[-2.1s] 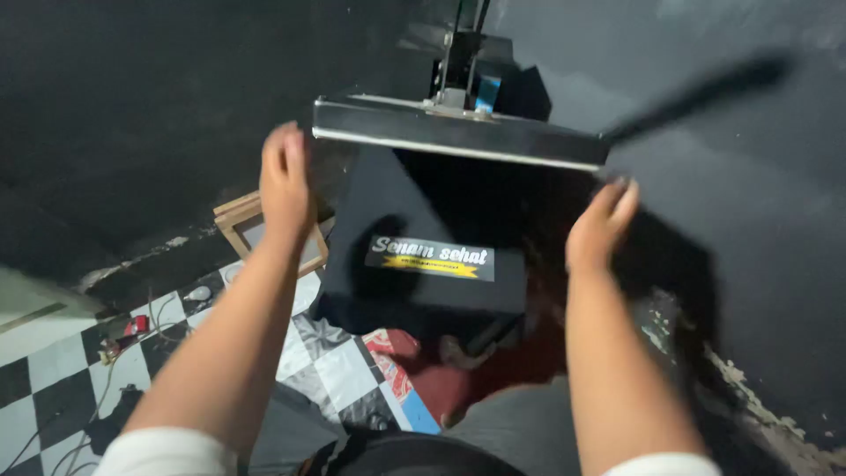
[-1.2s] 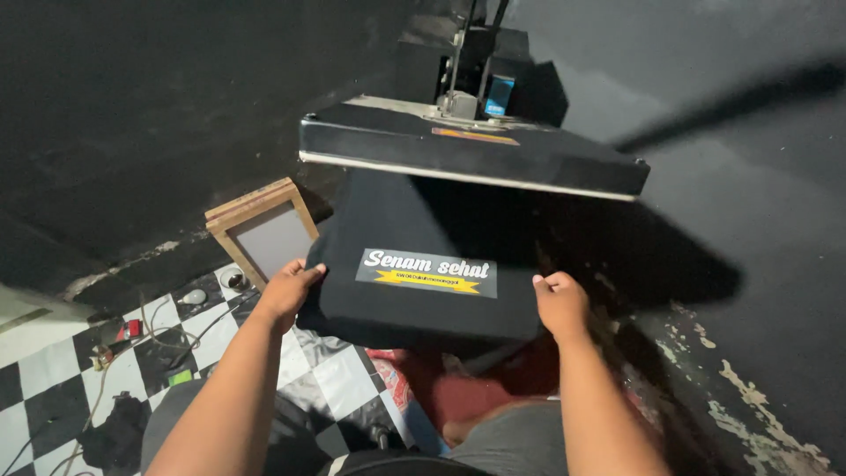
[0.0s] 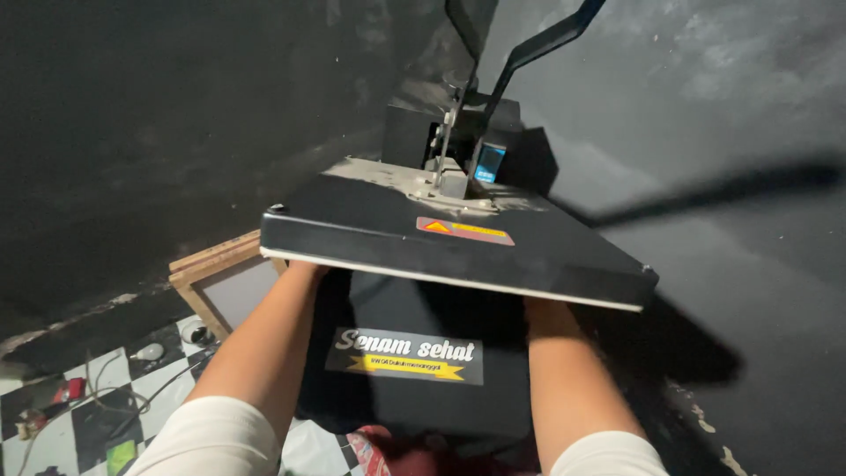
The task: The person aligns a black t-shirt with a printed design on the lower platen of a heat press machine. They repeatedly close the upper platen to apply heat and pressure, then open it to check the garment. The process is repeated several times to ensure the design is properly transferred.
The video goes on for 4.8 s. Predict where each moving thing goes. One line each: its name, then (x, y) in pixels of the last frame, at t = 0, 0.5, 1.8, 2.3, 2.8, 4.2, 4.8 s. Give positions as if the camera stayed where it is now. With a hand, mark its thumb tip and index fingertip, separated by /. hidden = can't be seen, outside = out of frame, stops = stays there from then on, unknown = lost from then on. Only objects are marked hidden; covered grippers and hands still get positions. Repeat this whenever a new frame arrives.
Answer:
black t-shirt: (418, 331) (419, 338) (419, 347) (421, 342) (410, 329) (420, 343) (422, 362)
"Senam sehat" transfer film: (404, 356) (404, 356) (404, 356) (415, 359) (427, 355) stops
left hand: (347, 236)/(332, 239) (337, 265)/(323, 273) (365, 420)/(365, 407) (372, 368)/(363, 321) (422, 323)/(418, 293) (310, 313)/(314, 320) (283, 413)/(281, 411)
right hand: (524, 276)/(537, 261) (522, 304)/(526, 279) (458, 429)/(462, 418) (464, 386)/(475, 343) (439, 321)/(438, 293) (550, 342)/(566, 350) (554, 465)/(552, 414)

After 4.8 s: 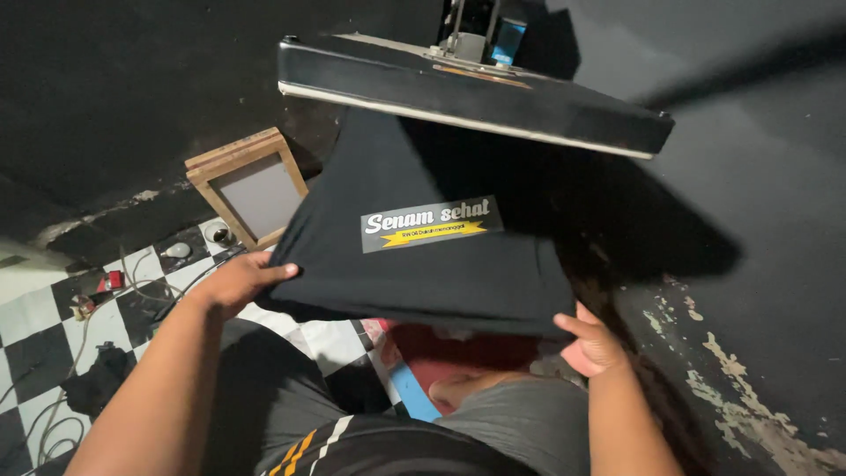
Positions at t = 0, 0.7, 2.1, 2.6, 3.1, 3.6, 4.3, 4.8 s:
"Senam sehat" transfer film: (431, 223) (431, 223) (431, 223) (432, 218) (443, 220) (415, 185) (444, 186) (441, 192)
left hand: (305, 271)/(303, 272) (324, 182)/(333, 211) (360, 148)/(356, 125) (409, 186)/(398, 153) (375, 213)/(381, 213) (459, 225)/(446, 201) (428, 213)/(422, 183) (416, 229)/(407, 198)
right hand: (546, 320)/(547, 283) (518, 230)/(531, 252) (519, 188)/(529, 171) (468, 211)/(495, 193) (512, 223)/(513, 218) (469, 203)/(472, 188) (463, 230)/(479, 208) (464, 240)/(480, 223)

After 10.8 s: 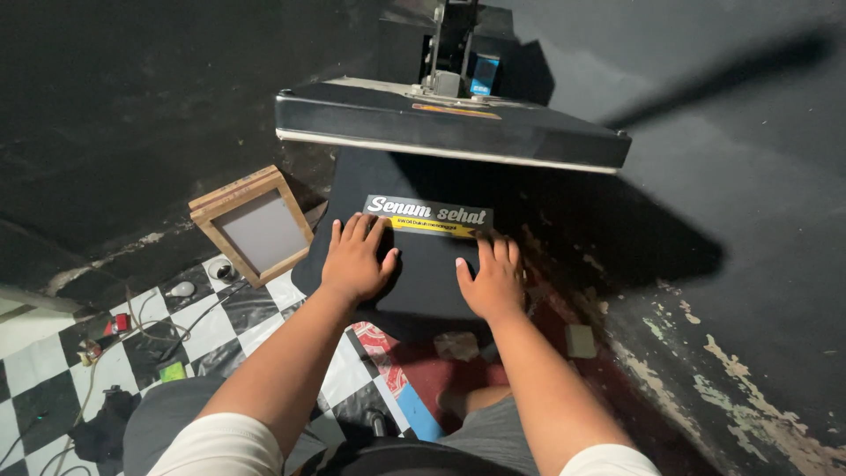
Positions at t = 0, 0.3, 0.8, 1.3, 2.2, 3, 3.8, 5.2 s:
left hand: (395, 252)/(383, 220) (411, 260)/(410, 225) (384, 278)/(376, 243) (387, 260)/(370, 228) (384, 259)/(366, 222) (383, 258)/(363, 226) (400, 270)/(393, 232) (258, 73)/(257, 105)
right hand: (460, 263)/(480, 239) (436, 274)/(440, 241) (466, 281)/(481, 247) (472, 271)/(489, 239) (470, 268)/(487, 237) (470, 268)/(486, 237) (448, 277)/(453, 239) (611, 100)/(619, 124)

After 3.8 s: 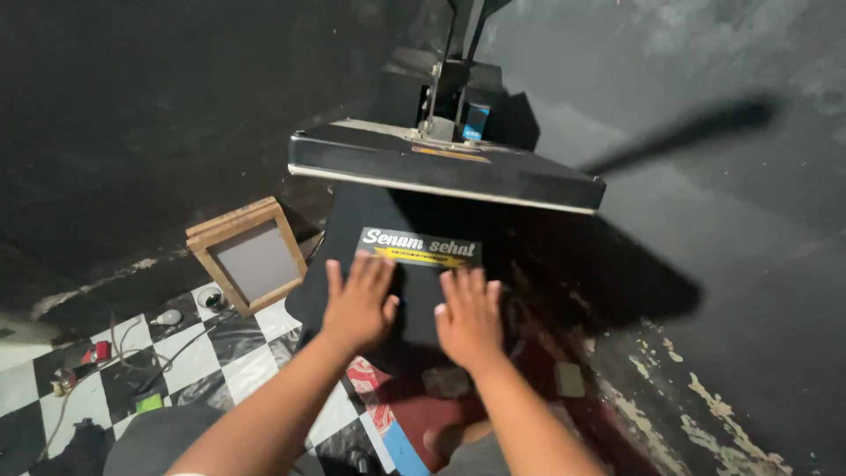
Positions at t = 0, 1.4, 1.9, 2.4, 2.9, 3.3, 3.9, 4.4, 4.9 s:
heat press upper platen with handle: (446, 156) (440, 154) (448, 158) (439, 173) (428, 210) (421, 234) (419, 246) stops
left hand: (396, 299)/(390, 263) (278, 115)/(272, 142) (308, 110)/(276, 148) (304, 128)/(282, 154) (310, 214)/(279, 250) (306, 269)/(288, 298) (310, 295)/(302, 312) (314, 288)/(295, 286) (392, 339)/(399, 303)
right hand: (441, 308)/(447, 272) (593, 151)/(601, 171) (589, 156)/(608, 189) (582, 181)/(584, 203) (562, 259)/(561, 278) (540, 309)/(546, 322) (518, 325)/(525, 331) (517, 318)/(525, 300) (419, 334)/(419, 294)

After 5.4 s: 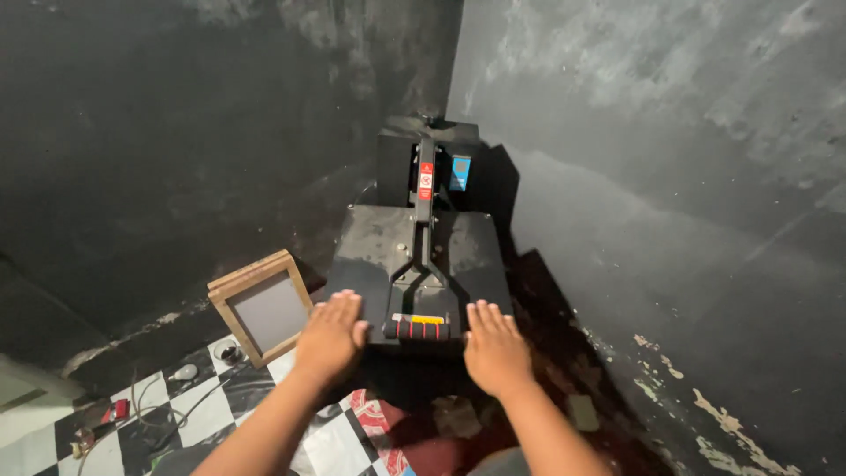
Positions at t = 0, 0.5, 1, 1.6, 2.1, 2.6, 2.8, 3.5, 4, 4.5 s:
left hand: (365, 322)/(357, 296) (373, 289)/(361, 268) (385, 294)/(364, 255) (389, 302)/(374, 270) (389, 302)/(371, 272) (392, 298)/(367, 258) (391, 298)/(368, 256) (392, 302)/(371, 264) (391, 304)/(375, 274) (394, 300)/(370, 262)
right hand: (469, 336)/(472, 306) (467, 304)/(467, 280) (464, 302)/(477, 262) (461, 305)/(468, 275) (455, 305)/(466, 277) (456, 299)/(475, 262) (459, 300)/(477, 261) (456, 300)/(474, 264) (454, 304)/(468, 277) (457, 301)/(478, 263)

